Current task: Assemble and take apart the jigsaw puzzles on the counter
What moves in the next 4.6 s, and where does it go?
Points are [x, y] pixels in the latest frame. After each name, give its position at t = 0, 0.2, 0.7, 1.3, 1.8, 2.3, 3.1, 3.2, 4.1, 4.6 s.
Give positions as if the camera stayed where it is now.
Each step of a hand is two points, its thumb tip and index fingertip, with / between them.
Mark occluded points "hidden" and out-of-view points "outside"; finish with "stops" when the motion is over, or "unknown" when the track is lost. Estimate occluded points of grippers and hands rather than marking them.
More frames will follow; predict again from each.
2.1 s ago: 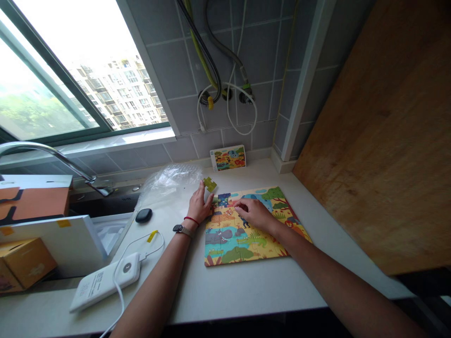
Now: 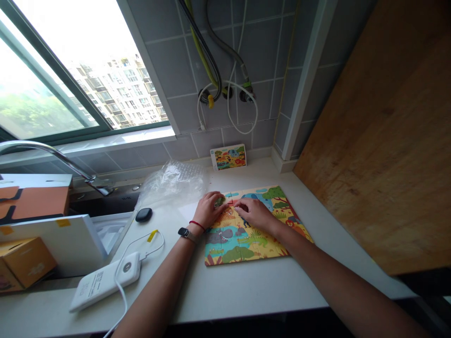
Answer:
left hand: [227, 204]/[225, 198] [227, 204]/[224, 198] [225, 203]/[225, 199] [225, 203]/[225, 200] [225, 203]/[225, 199] [228, 207]/[226, 195] [238, 217]/[238, 198] [239, 217]/[238, 199] [240, 219]/[238, 201] [240, 219]/[237, 203]
right hand: [237, 208]/[234, 210] [237, 208]/[234, 210] [236, 208]/[234, 210] [236, 208]/[235, 210] [237, 208]/[235, 211] [236, 209]/[234, 210] [234, 207]/[235, 194] [234, 208]/[236, 194] [263, 220]/[263, 202] [268, 215]/[266, 205]

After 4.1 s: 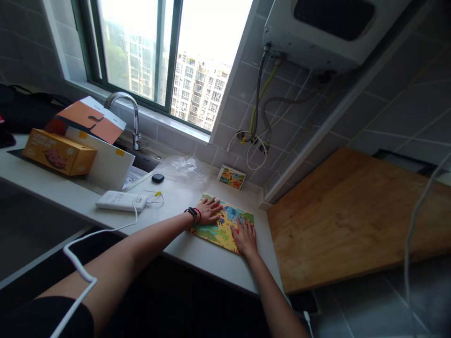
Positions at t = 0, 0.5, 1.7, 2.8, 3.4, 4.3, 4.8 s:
left hand: [219, 218]/[223, 207] [219, 218]/[222, 208] [209, 229]/[214, 215] [202, 206]/[199, 199] [220, 207]/[220, 198] [220, 217]/[219, 206] [219, 218]/[218, 206]
right hand: [233, 226]/[238, 217] [237, 224]/[239, 219] [247, 227]/[250, 225] [246, 228]/[248, 224] [238, 216]/[243, 213] [236, 221]/[243, 216] [236, 222]/[242, 215]

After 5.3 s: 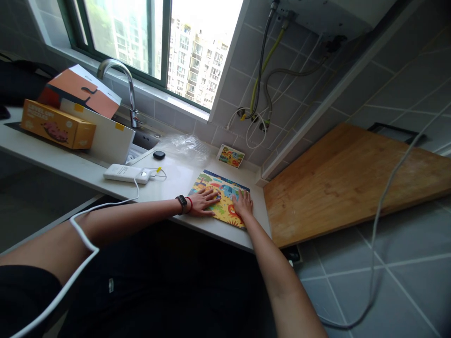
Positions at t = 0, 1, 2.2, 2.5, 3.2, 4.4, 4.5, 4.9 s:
left hand: [214, 214]/[221, 200] [201, 214]/[205, 202] [201, 212]/[204, 203] [201, 212]/[204, 203] [202, 211]/[204, 204] [192, 205]/[194, 191] stops
right hand: [234, 195]/[240, 190] [237, 196]/[239, 192] [241, 197]/[238, 197] [242, 197]/[240, 197] [244, 232]/[242, 224] stops

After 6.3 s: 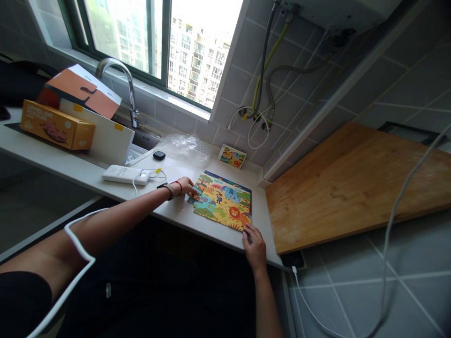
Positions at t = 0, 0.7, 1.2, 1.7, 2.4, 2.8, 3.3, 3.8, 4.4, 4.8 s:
stack of colorful jigsaw pieces: [195, 195] [195, 194] [200, 205] [200, 206] [211, 215] [212, 212] [215, 211] [213, 208] [224, 216] [224, 216]
left hand: [199, 196]/[193, 190] [204, 187]/[193, 189] [203, 209]/[195, 204] [202, 210]/[199, 201] [213, 217]/[207, 212] [213, 215]/[208, 210] [216, 214]/[210, 207] [219, 213]/[214, 201] [227, 221]/[224, 212] [227, 221]/[224, 212]

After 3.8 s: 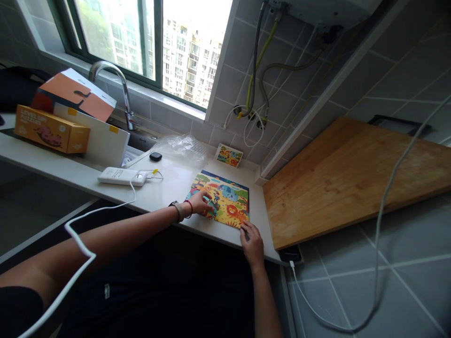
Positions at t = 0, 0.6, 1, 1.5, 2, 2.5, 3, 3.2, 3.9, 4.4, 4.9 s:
stack of colorful jigsaw pieces: [211, 207] [221, 214] [222, 214] [223, 209] [195, 184] [195, 184] [202, 179] [203, 179] [203, 180] [203, 182] [198, 177]
left hand: [216, 211]/[211, 200] [224, 218]/[221, 210] [224, 219]/[222, 210] [225, 214]/[223, 204] [202, 186]/[197, 180] [201, 188]/[197, 179] [207, 183]/[200, 179] [208, 181]/[201, 178] [209, 178]/[203, 174] [209, 176]/[203, 176] [205, 175]/[200, 174]

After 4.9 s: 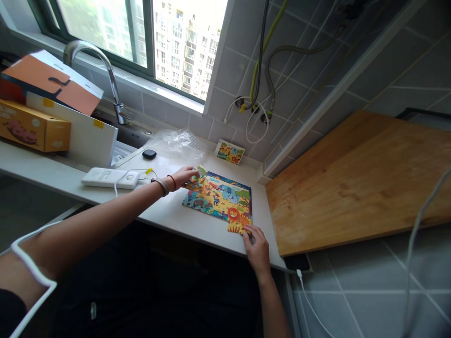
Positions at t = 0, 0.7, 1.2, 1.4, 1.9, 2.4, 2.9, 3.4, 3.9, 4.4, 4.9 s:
stack of colorful jigsaw pieces: [197, 177] [224, 181] [221, 179] [221, 179] [222, 182] [224, 181] [223, 182] [224, 187] [224, 189] [225, 189] [235, 184]
left hand: [204, 175]/[199, 174] [228, 185]/[224, 183] [222, 179]/[218, 177] [220, 174]/[215, 171] [222, 176]/[217, 173] [222, 175]/[218, 172] [223, 179]/[220, 175] [221, 192]/[225, 175] [218, 194]/[225, 175] [220, 196]/[226, 174] [219, 190]/[223, 179]
right hand: [246, 232]/[243, 228] [237, 181]/[230, 180] [240, 182]/[236, 180] [237, 183]/[237, 182] [228, 187]/[227, 189] [231, 185]/[229, 186] [228, 186]/[221, 183] [223, 193]/[223, 183] [221, 194]/[222, 184] [222, 192]/[221, 186] [236, 184]/[238, 181]

